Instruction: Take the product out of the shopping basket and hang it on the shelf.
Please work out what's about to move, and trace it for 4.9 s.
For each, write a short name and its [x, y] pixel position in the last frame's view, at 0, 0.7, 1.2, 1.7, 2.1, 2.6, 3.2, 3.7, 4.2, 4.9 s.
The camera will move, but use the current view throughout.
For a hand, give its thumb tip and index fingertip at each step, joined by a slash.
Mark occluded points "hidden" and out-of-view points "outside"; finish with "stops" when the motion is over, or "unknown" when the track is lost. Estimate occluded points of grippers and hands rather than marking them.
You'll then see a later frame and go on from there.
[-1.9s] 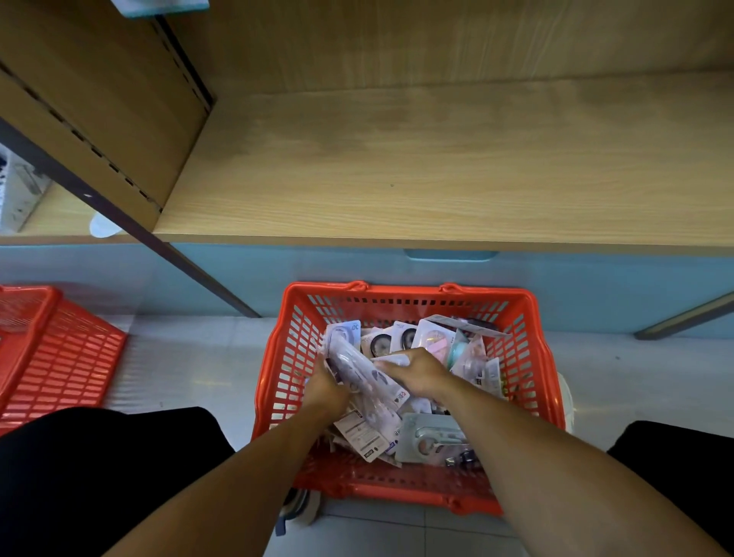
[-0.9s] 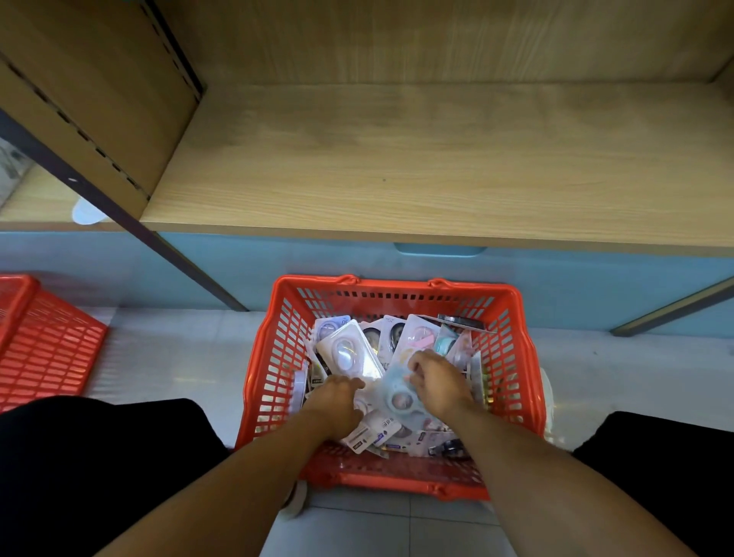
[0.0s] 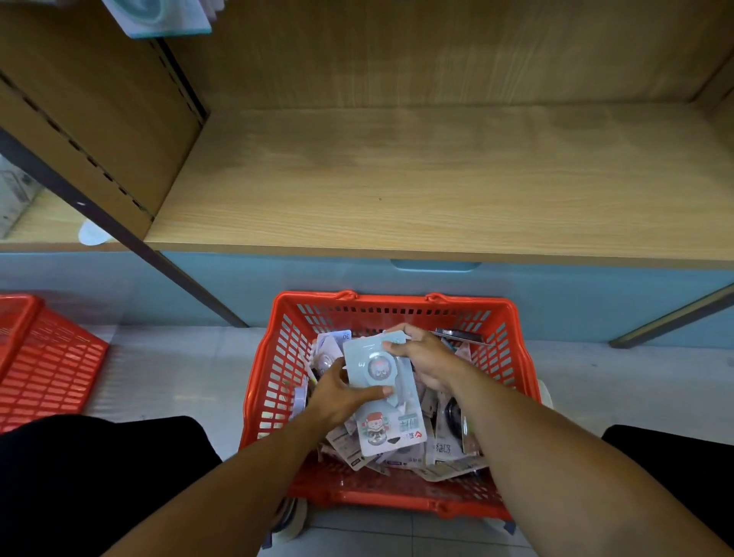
light blue cartoon correction tape pack: [383, 390] [337, 366] [338, 365] [333, 361] [295, 317] [295, 293] [269, 191] [248, 190] hidden hidden
pink correction tape pack: hidden hidden hidden hidden [425, 290] [444, 251] [418, 208] [396, 212] [387, 225] [369, 206]
black correction tape pack: hidden hidden hidden hidden hidden [337, 276] hidden hidden [317, 196] [307, 184]
white correction tape pack with purple label: hidden hidden hidden hidden [417, 343] [386, 302] [356, 244] [317, 220] [298, 217] [268, 188]
left hand: [389, 394]/[368, 366] [347, 380]/[328, 365] [348, 380]/[328, 365] [343, 363]/[325, 350] [311, 320]/[290, 308] [331, 288]/[319, 274] [360, 232]/[337, 196] [342, 205]/[315, 183] [339, 190]/[343, 188] [318, 168]/[315, 168]
right hand: [382, 350]/[382, 343] [413, 373]/[377, 351] [427, 364]/[413, 356] [442, 385]/[428, 371] [435, 336]/[444, 328] [409, 278]/[399, 257] [378, 178]/[383, 190] [372, 160]/[371, 173] [363, 175]/[364, 183] [342, 245]/[362, 172]

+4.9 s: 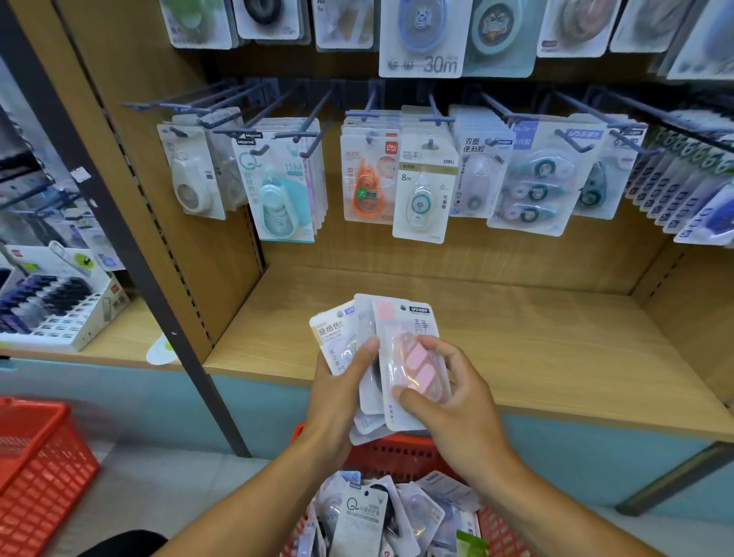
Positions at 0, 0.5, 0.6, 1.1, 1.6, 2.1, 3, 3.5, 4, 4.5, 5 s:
pink correction tape pack: [411, 364] [432, 343] [424, 351] [498, 322] [541, 173] outside outside outside outside outside outside
black correction tape pack: [368, 345] [382, 351] [379, 354] [420, 331] [426, 231] [627, 79] outside outside [666, 159] [658, 147] outside
white correction tape pack with purple label: [341, 345] [336, 340] [340, 345] [359, 310] [317, 211] [485, 67] outside [619, 73] [552, 144] [539, 143] [585, 169]
left hand: [383, 339]/[370, 331] [394, 361]/[373, 330] [398, 367]/[376, 332] [462, 365]/[438, 307] [468, 244]/[418, 169] [639, 89]/[597, 82] outside outside/[708, 68] [681, 176]/[618, 127] [674, 165]/[634, 127] [700, 156]/[624, 132]
right hand: [396, 394]/[413, 345] [418, 376]/[442, 338] [410, 388]/[434, 346] [467, 368]/[501, 305] [495, 231]/[529, 144] outside outside outside outside outside/[729, 36] [709, 182]/outside

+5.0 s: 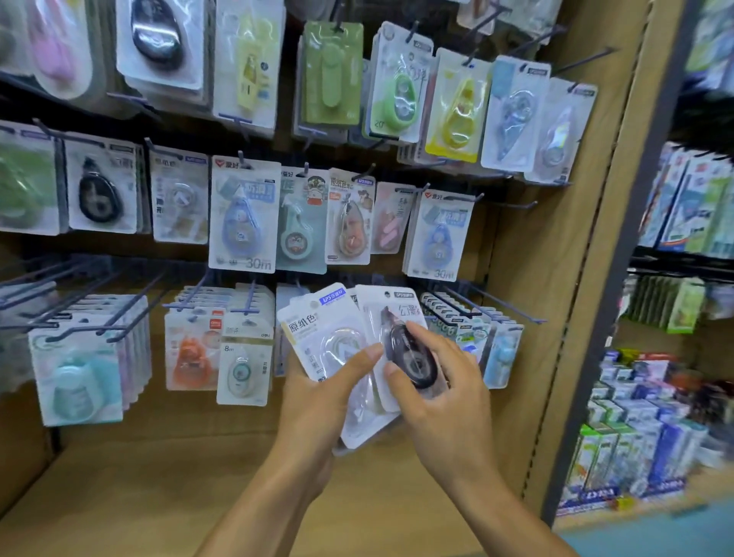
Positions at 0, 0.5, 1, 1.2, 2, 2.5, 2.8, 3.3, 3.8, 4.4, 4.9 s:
light blue cartoon correction tape pack: hidden hidden hidden hidden hidden [248, 325] [196, 334] [41, 326] outside outside [37, 345]
black correction tape pack: [404, 348] [434, 223] [408, 220] [397, 217] [391, 221] stops
white correction tape pack with purple label: [333, 356] [371, 364] [356, 357] [337, 355] [296, 351] [316, 341] [280, 342] [147, 283] [152, 179] [172, 192] [176, 196]
black correction tape pack: hidden hidden hidden hidden hidden hidden [227, 379] [106, 337] [98, 342] [88, 341] [138, 345]
left hand: [384, 352]/[356, 329] [404, 356]/[374, 326] [389, 347]/[358, 320] [367, 347]/[341, 317] [320, 330]/[295, 316] [283, 325]/[272, 310] [265, 342]/[239, 316] [123, 306]/[99, 293] [94, 324]/[37, 319] [81, 320]/[16, 320] [134, 323]/[84, 315]
right hand: [391, 367]/[406, 322] [422, 234]/[442, 204] [399, 232]/[414, 206] [391, 235]/[401, 208] [290, 386]/[320, 320] [285, 362]/[338, 308] [245, 370]/[308, 308] [133, 307]/[177, 251] [136, 204]/[158, 161] [154, 217]/[185, 169] [140, 270]/[146, 243]

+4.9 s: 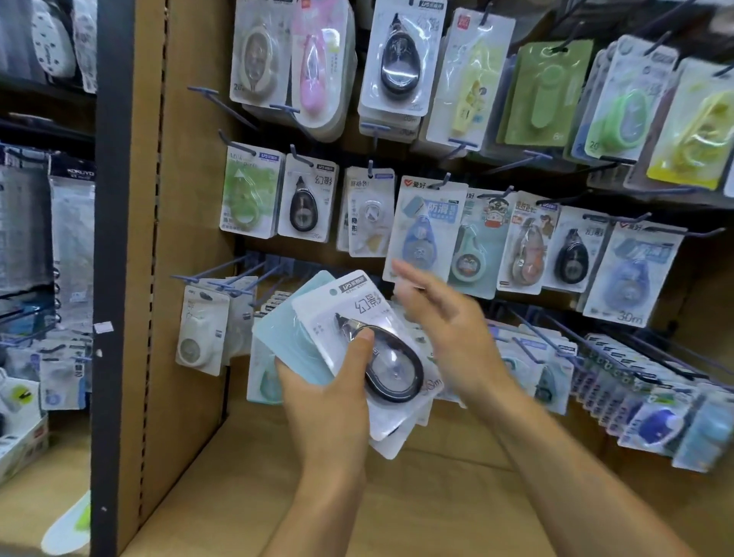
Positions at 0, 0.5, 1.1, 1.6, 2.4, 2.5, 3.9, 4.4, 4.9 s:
light blue cartoon correction tape pack: [292, 339] [398, 342] [468, 358] [534, 402] [536, 403] [535, 402] [514, 361] [486, 404] [527, 270]
black correction tape pack: [373, 354] [460, 375] [536, 380] [613, 364] [636, 265] [629, 265] [586, 256] stops
white correction tape pack with purple label: hidden hidden hidden [471, 351] [470, 349] [470, 348] [486, 445] [414, 360] [458, 380]
left hand: [366, 332]/[320, 317] [439, 340]/[369, 306] [497, 370]/[435, 318] [518, 383]/[483, 335] [513, 379]/[471, 331] [512, 379]/[472, 333] [502, 394]/[463, 346] [440, 360]/[408, 322] [466, 368]/[428, 316]
right hand: [394, 286]/[387, 259] [443, 433]/[477, 352] [524, 424]/[555, 363] [597, 391]/[634, 350] [625, 282]/[653, 246] [620, 286]/[640, 249] [555, 343]/[557, 314] [490, 455]/[502, 373] [504, 311]/[536, 264]

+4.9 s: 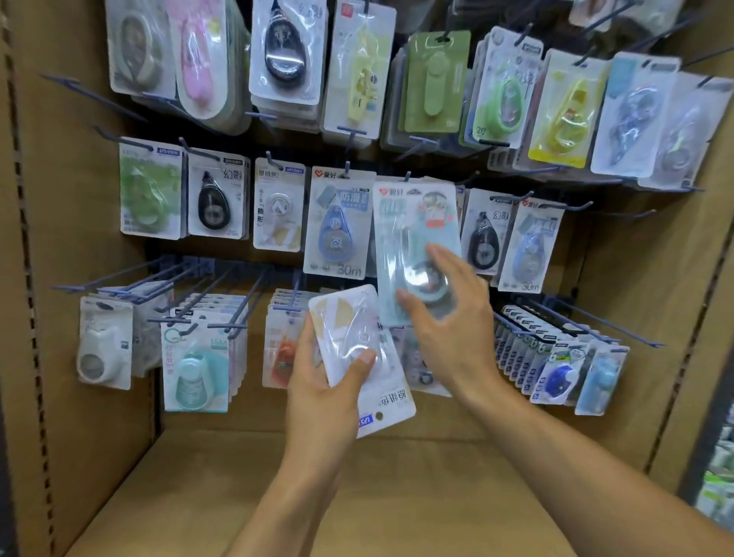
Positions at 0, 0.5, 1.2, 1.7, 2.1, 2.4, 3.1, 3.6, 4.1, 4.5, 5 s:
light blue cartoon correction tape pack: [417, 250] [405, 230] [390, 230] stops
white correction tape pack with purple label: [361, 361] [350, 357] [334, 357] [336, 357] [354, 361] [364, 338] [305, 332] [319, 236] [290, 231] [252, 193] [255, 196]
left hand: [367, 348]/[330, 302] [359, 346]/[324, 305] [351, 346]/[319, 303] [353, 353]/[335, 330] [334, 341]/[342, 336] [342, 366]/[317, 344] [309, 347]/[296, 340] [311, 253]/[310, 230] [293, 249]/[277, 230] [256, 219]/[235, 185] [255, 216]/[235, 190]
right hand: [400, 291]/[427, 244] [388, 253]/[414, 222] [392, 258]/[402, 235] [346, 385]/[368, 333] [355, 390]/[371, 332] [381, 366]/[404, 338] [327, 366]/[359, 316] [316, 277]/[327, 234] [297, 267]/[305, 224] [260, 240]/[277, 191] [260, 238]/[278, 193]

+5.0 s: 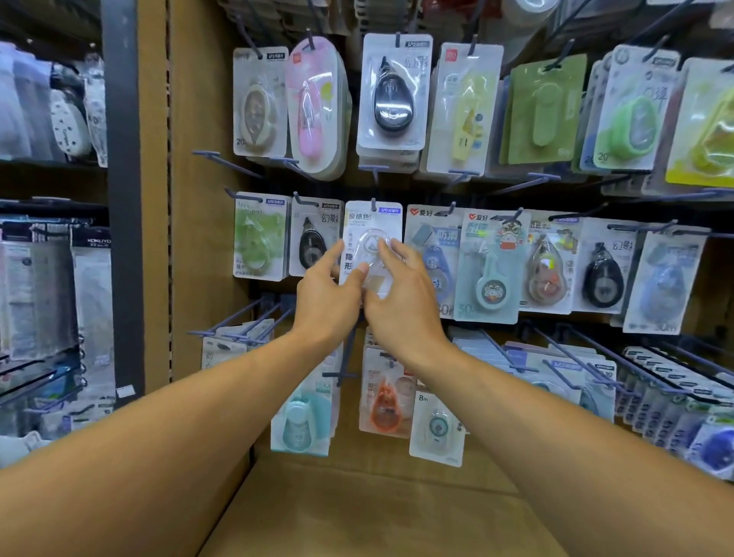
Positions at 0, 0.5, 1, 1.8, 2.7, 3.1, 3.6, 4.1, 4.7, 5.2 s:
white correction tape pack with purple label: [372, 246] [372, 243] [404, 296] [404, 296] [404, 296] [404, 296] [404, 296] [404, 296] hidden hidden
left hand: [361, 261]/[339, 235] [354, 276]/[354, 262] [357, 422]/[364, 407] outside outside outside outside outside outside outside
right hand: [367, 283]/[382, 238] [369, 277]/[374, 245] [437, 407]/[420, 370] outside outside outside outside outside outside outside

